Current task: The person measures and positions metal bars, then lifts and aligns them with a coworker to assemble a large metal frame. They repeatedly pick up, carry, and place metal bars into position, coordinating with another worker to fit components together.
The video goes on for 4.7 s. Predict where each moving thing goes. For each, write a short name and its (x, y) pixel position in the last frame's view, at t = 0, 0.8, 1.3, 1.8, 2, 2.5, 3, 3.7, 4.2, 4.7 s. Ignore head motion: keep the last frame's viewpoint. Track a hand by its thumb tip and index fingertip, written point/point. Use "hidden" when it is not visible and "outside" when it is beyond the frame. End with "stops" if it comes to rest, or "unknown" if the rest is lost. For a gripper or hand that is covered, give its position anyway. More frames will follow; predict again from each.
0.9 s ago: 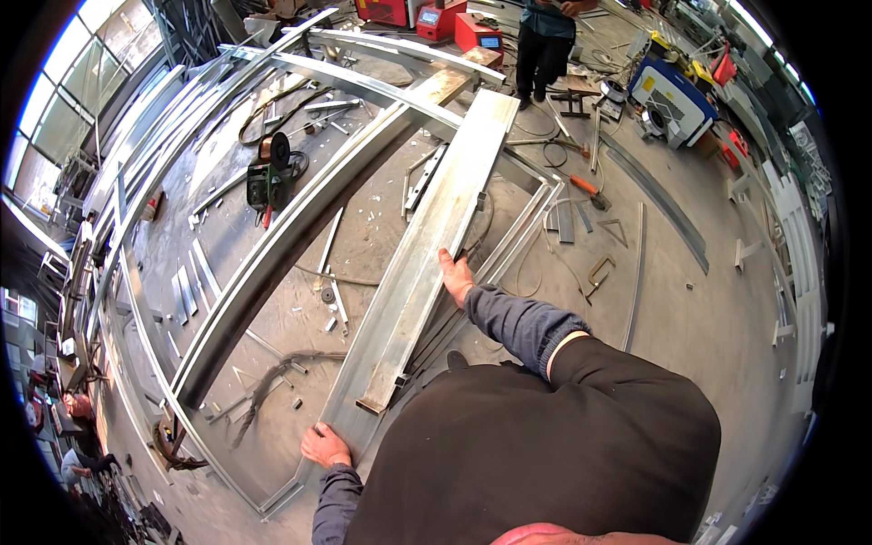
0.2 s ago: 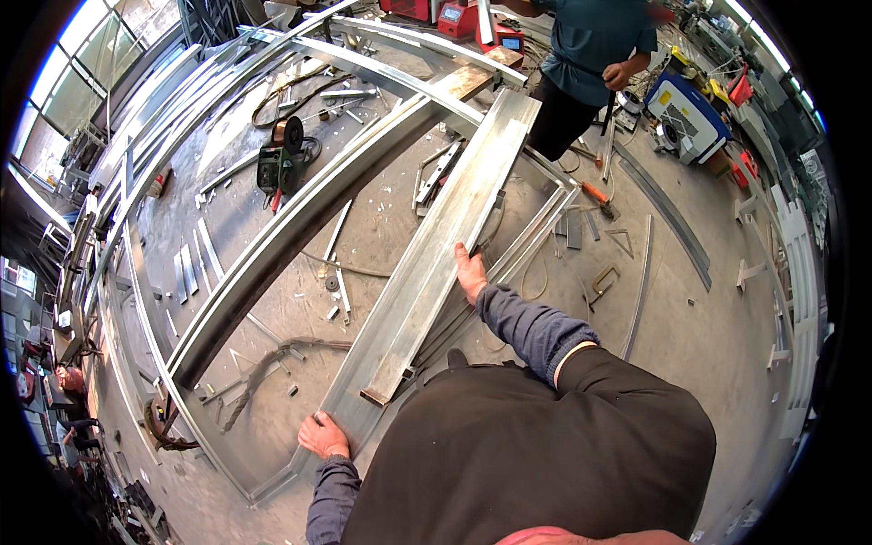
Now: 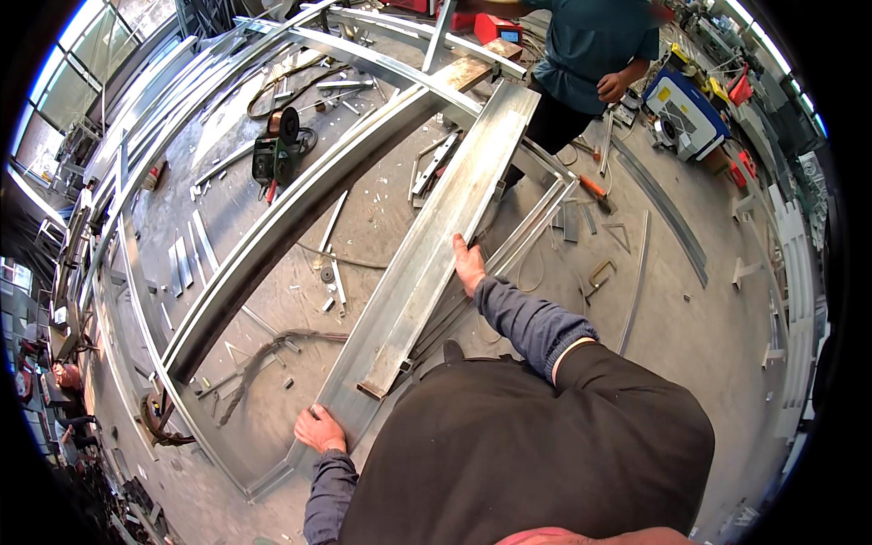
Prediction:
right hand: (457, 234)/(472, 236) (513, 261)/(524, 261) (520, 250)/(535, 257) (512, 247)/(532, 234) (509, 242)/(533, 232) (502, 242)/(523, 219) (481, 253)/(482, 241) (473, 249)/(476, 239) stops

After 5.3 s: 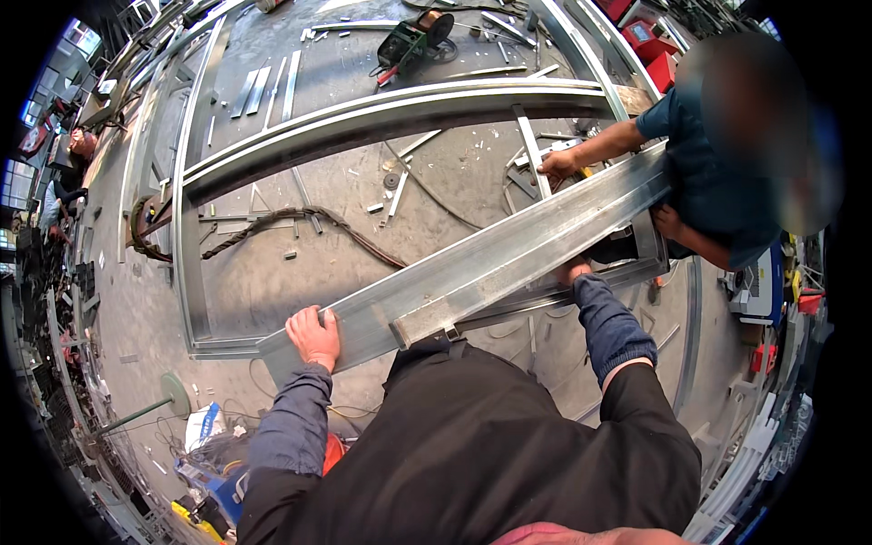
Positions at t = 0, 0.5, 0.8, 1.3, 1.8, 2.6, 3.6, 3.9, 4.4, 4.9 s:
short narrow square metal tube: (538, 166) (538, 166) (538, 166) (516, 169) (452, 180) (297, 207) (210, 253) (204, 256) stops
left hand: (327, 313)/(316, 309) (328, 312)/(316, 309) (337, 279)/(330, 282) (530, 209)/(532, 223) (468, 232)/(466, 229) (342, 255)/(340, 252) (238, 278)/(235, 280) (226, 281)/(224, 284) stops
right hand: (546, 261)/(545, 248) (538, 258)/(538, 243) (532, 272)/(531, 260) (538, 285)/(534, 274) (536, 294)/(536, 282) (568, 277)/(556, 273) (557, 281)/(563, 273) stops

